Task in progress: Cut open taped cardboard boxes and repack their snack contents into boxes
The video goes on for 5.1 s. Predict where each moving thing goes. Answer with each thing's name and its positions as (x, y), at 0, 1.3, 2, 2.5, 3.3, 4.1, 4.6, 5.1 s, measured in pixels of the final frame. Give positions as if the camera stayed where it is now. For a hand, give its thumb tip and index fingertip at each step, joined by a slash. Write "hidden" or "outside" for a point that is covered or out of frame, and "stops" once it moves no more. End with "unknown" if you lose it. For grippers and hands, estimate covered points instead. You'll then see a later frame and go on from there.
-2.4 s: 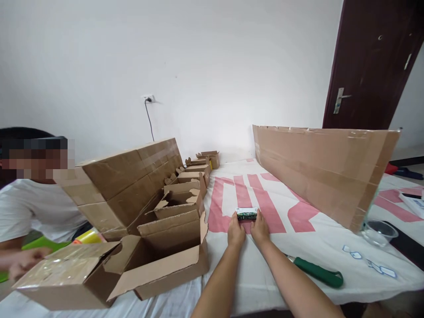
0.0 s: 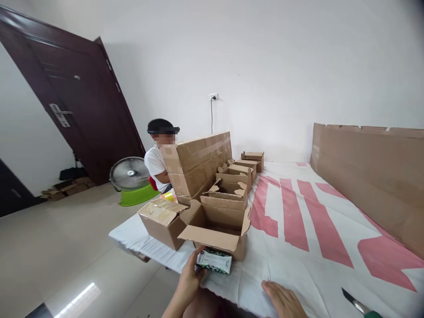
small green and white carton: (214, 261) (208, 249) (217, 231) (217, 230) (218, 218) (215, 214) stops
open cardboard box: (217, 227) (221, 223) (227, 209) (227, 207) (229, 198) (226, 195) stops
left hand: (201, 271)/(204, 248) (215, 261)/(210, 243) (225, 240)/(220, 226) (225, 238)/(219, 224) (226, 226)/(218, 216) (223, 225)/(217, 214) (167, 225)/(161, 222) unknown
right hand: outside/(259, 284) (265, 313)/(261, 295) outside/(262, 293) outside/(263, 294) (263, 317)/(263, 294) (272, 313)/(263, 295) outside/(263, 294) outside/(263, 295)

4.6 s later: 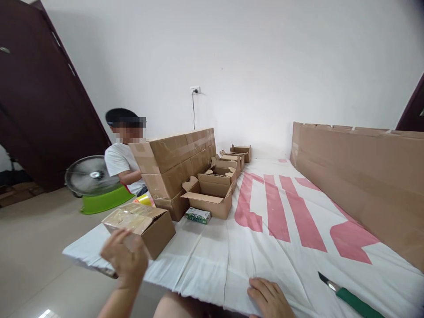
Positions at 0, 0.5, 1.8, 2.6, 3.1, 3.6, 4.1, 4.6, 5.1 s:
small taped cardboard box: (142, 229) hidden (289, 268) (291, 269) (288, 273) (292, 270) (294, 271) (294, 272) (298, 272)
green utility knife: (349, 298) (349, 298) (349, 298) (302, 247) (280, 247) (323, 261) (369, 260) (365, 283) (361, 308)
right hand: (248, 317)/(249, 292) outside/(250, 293) (352, 308)/(343, 289) (318, 250)/(300, 232) (286, 250)/(260, 241) (357, 264)/(310, 251) (381, 267)/(356, 245) (353, 295)/(337, 280) (343, 295)/(337, 274)

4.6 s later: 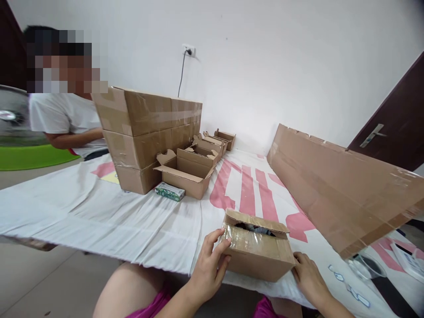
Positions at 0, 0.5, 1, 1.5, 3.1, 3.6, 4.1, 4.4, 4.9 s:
small taped cardboard box: (257, 246) (260, 247) (261, 251) (262, 250) (247, 247) (247, 247) (247, 247) (248, 246) (253, 254)
green utility knife: (307, 253) (299, 270) hidden hidden (315, 265) (329, 269) stops
white snack packet with brown squares: (255, 229) (258, 231) (256, 238) (256, 239) (249, 231) (249, 231) (249, 231) (248, 231) (252, 240)
left hand: (222, 254)/(231, 241) (228, 265)/(227, 241) (216, 252)/(217, 240) (220, 244)/(221, 233) unknown
right hand: (292, 263)/(284, 254) (289, 262)/(289, 248) (294, 272)/(290, 263) (291, 271)/(290, 261) (315, 278)/(315, 287) (357, 293)/(368, 302) (307, 272)/(306, 258) (282, 276)/(282, 259) (309, 274)/(294, 274)

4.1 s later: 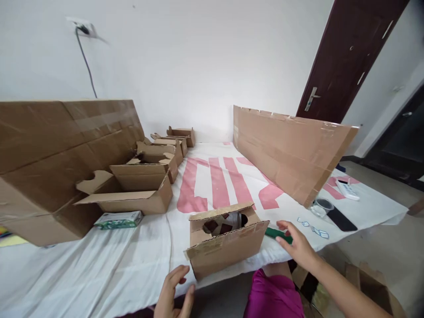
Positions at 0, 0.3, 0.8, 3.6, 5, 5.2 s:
small taped cardboard box: (225, 240) (224, 240) (224, 249) (109, 239) stops
white snack packet with brown squares: (223, 224) (222, 224) (222, 235) (240, 244) (216, 189) (215, 191)
left hand: (191, 285)/(188, 268) (193, 281)/(184, 258) (173, 275)/(186, 272) (202, 278)/(198, 254) (209, 197)/(202, 189) (208, 198)/(201, 190)
right hand: (279, 236)/(277, 225) (259, 252)/(257, 237) (272, 245)/(262, 250) (253, 248)/(256, 234) (227, 200)/(233, 190) (227, 200)/(233, 189)

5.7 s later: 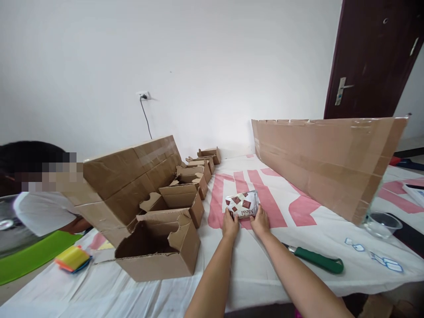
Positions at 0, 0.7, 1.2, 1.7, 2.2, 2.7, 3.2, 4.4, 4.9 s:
white snack packet with brown squares: (242, 205) (240, 227) (241, 229) (231, 271) (162, 287) (154, 275) (158, 270) (157, 272) (160, 268)
left hand: (236, 215)/(229, 206) (237, 243)/(225, 229) (238, 239)/(228, 229) (227, 292)/(217, 267) (155, 303)/(149, 287) (160, 288)/(133, 286) (167, 280)/(140, 279) (169, 281)/(142, 280) (171, 277)/(146, 276)
right hand: (253, 216)/(258, 204) (252, 236)/(258, 226) (257, 228)/(258, 230) (252, 234)/(247, 246) (243, 239)/(244, 252) (240, 242)/(243, 254) (238, 243)/(244, 255) (238, 248)/(243, 255) (238, 248)/(243, 255)

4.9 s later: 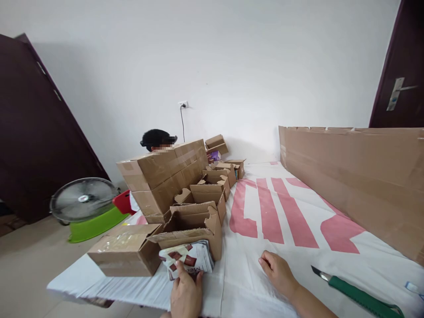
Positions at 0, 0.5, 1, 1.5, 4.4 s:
open cardboard box: (202, 199) (204, 192) (204, 191) (201, 192) (203, 181)
small taped cardboard box: (190, 230) (196, 220) (194, 215) (187, 218) (192, 199)
white snack packet with brown squares: (187, 259) (194, 244) (191, 237) (184, 242) (188, 216)
left hand: (196, 270)/(175, 263) (202, 254)/(185, 247) (199, 248)/(182, 240) (199, 249)/(181, 240) (199, 265)/(186, 253)
right hand: (261, 258)/(266, 267) (261, 258)/(266, 268) (261, 259)/(266, 268) (261, 259)/(263, 268) (248, 241)/(246, 227)

